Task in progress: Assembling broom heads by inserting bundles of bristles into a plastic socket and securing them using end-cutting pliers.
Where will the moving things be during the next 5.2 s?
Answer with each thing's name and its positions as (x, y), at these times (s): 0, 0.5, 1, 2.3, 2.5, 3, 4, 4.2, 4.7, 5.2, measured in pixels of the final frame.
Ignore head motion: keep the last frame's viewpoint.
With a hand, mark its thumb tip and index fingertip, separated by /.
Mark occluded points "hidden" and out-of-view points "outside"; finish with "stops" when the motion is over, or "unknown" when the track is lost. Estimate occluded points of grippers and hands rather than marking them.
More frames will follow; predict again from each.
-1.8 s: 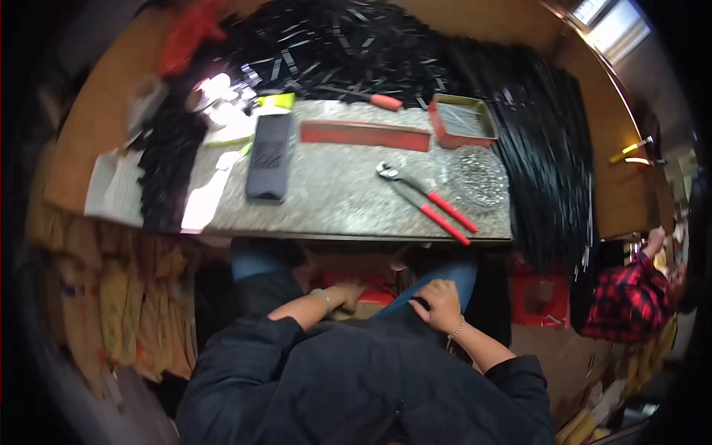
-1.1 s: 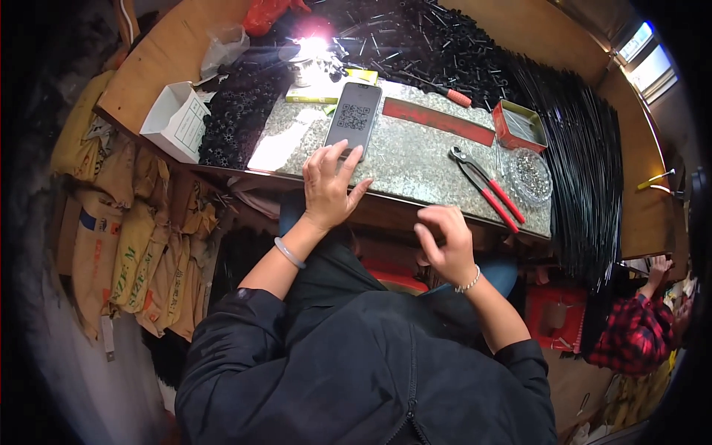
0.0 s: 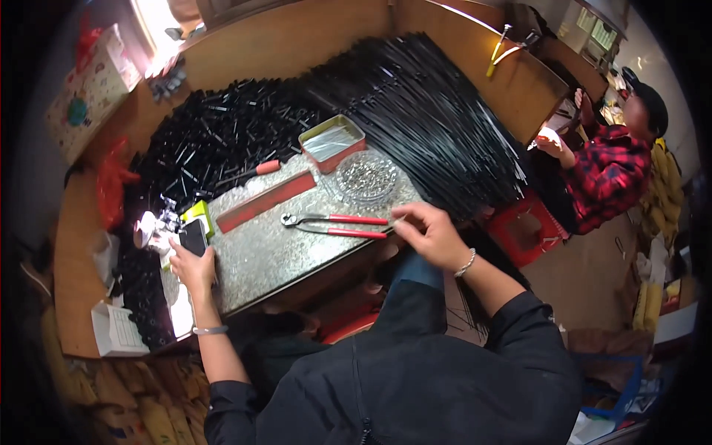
black smartphone: (194, 239) (190, 241) (194, 254) stops
bundle of thin black rods: hidden hidden (456, 98) (490, 61) (482, 31) (367, 20) (214, 169) (215, 178) (205, 250) (218, 232)
left hand: (207, 249)/(165, 238) (206, 251)/(168, 239) (236, 226)/(218, 204) (252, 212)/(242, 187) (258, 210)/(246, 183) (324, 111)/(266, 56) (220, 159)/(223, 127) (224, 171)/(226, 123) (168, 193)/(185, 161) (184, 178)/(202, 146)
right hand: (398, 227)/(395, 216) (463, 117)/(473, 113) (473, 108)/(475, 108) (499, 74)/(502, 73) (502, 62)/(510, 60) (443, 65)/(455, 72) (395, 240)/(380, 234) (391, 260)/(370, 254) (511, 145)/(512, 139) (503, 181)/(505, 185)

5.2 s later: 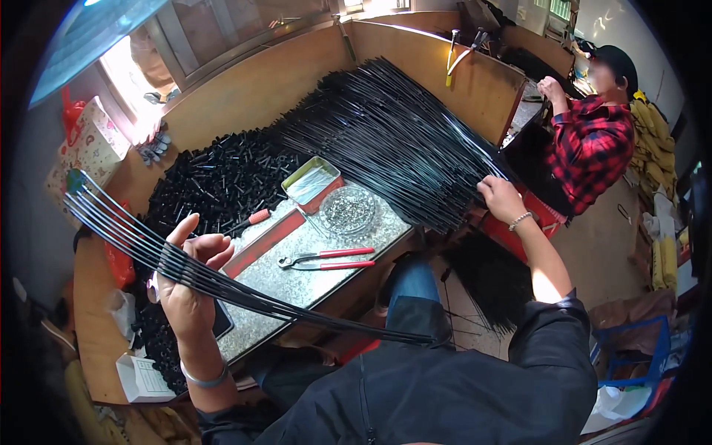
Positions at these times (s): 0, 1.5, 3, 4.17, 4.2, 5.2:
bundle of thin black rods: (217, 285) (227, 261) (302, 296) (285, 280) (286, 282) (297, 294)
left hand: (182, 246)/(191, 216) (213, 230)/(220, 204) (319, 320)/(333, 295) (313, 316)/(326, 290) stops
right hand: (480, 185)/(483, 188) (353, 327)/(330, 303) (369, 254)/(372, 236) (259, 230)/(267, 228) (263, 225)/(270, 218) (266, 258)/(278, 253)

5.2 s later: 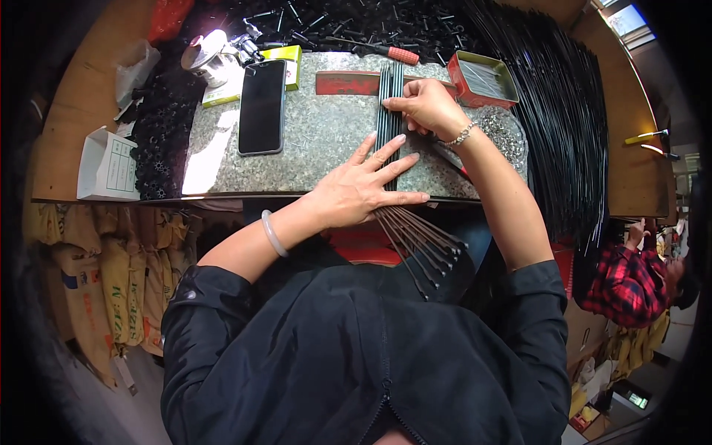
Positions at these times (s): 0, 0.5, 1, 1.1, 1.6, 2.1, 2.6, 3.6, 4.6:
thin silver wire: hidden hidden hidden hidden hidden (407, 73) (406, 75) (399, 75) (391, 73)
right hand: (383, 102)/(398, 108) (431, 66)/(442, 61) (473, 80)/(477, 77) (475, 78)/(479, 75) (472, 59)/(473, 56) (410, 72)/(411, 70) (411, 73)/(413, 72) (407, 73)/(406, 72) (402, 73)/(403, 71)

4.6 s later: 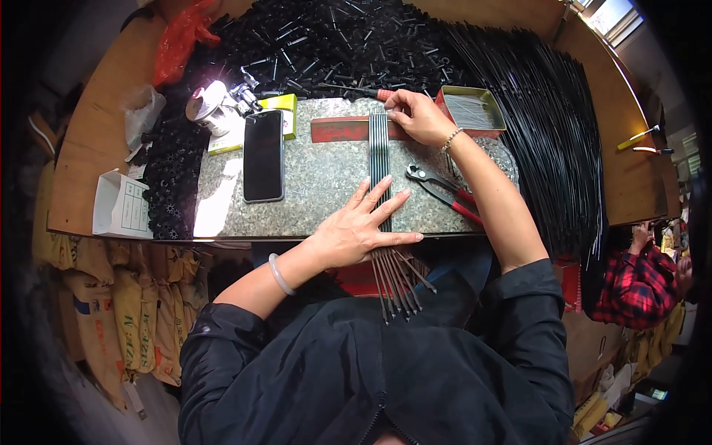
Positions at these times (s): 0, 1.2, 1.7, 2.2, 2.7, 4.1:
bundle of thin black rods: (380, 202) (376, 193) (375, 188) (367, 186) (376, 183) (365, 181)
left hand: (374, 233)/(423, 236) (370, 244)/(399, 224) (368, 244)/(396, 222) (364, 245)/(390, 222) (374, 245)/(402, 221) (373, 245)/(396, 218)
right hand: (391, 114)/(393, 111) (452, 94)/(454, 93) (447, 98)/(451, 97) (442, 99)/(447, 96) (451, 99)/(454, 96) (451, 100)/(444, 94)

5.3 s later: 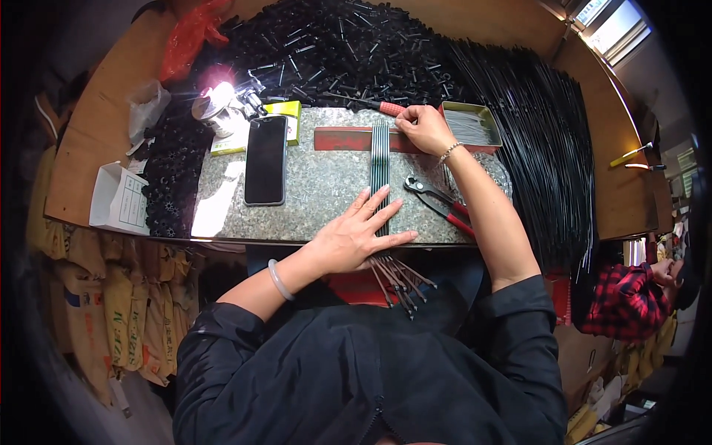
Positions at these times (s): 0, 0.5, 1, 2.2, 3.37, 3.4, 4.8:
bundle of thin black rods: (379, 206) (379, 206) (381, 203) (394, 226) (398, 234) (399, 232) (388, 225)
thin silver wire: hidden hidden hidden (468, 256) (462, 275) (463, 275) (436, 285)
left hand: (376, 242)/(419, 234) (373, 242)/(419, 234) (375, 239)/(420, 232) (407, 276)/(437, 232) (422, 273)/(440, 259) (421, 274)/(438, 260) (421, 280)/(424, 260)
right hand: (398, 121)/(400, 123) (389, 123)/(385, 123) (391, 106)/(386, 98) (487, 256)/(486, 254) (479, 279)/(478, 279) (478, 281)/(478, 281) (445, 289)/(443, 283)

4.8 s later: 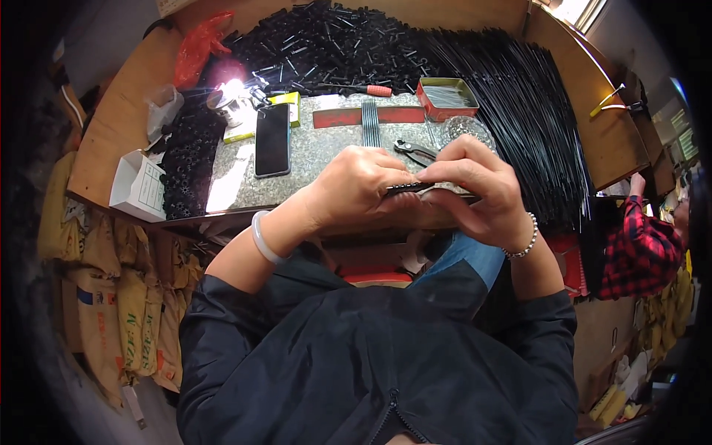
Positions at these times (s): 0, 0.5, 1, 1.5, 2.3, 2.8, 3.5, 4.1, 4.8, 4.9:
bundle of thin black rods: (376, 156) (385, 174) (539, 259) (408, 228) (412, 242) (402, 325) (393, 330) (392, 333) stops
thin silver wire: (421, 187) (420, 182) hidden hidden (441, 174) (430, 239) (426, 247) (425, 249) (417, 252) (416, 252)
left hand: (412, 203)/(412, 184) (366, 195)/(395, 148) (399, 240)/(405, 201) (408, 248)/(421, 232) (436, 213)/(443, 161) (345, 242)/(343, 243) (376, 289)/(375, 278) (379, 292)/(371, 284) stops
right hand: (432, 196)/(424, 178) (391, 228)/(402, 179) (539, 242)/(513, 244) (421, 223)/(429, 204) (407, 243)/(374, 229) (441, 262)/(413, 273) (437, 273)/(407, 283) (435, 276)/(406, 284) (424, 275)/(401, 282) (421, 274)/(399, 281)

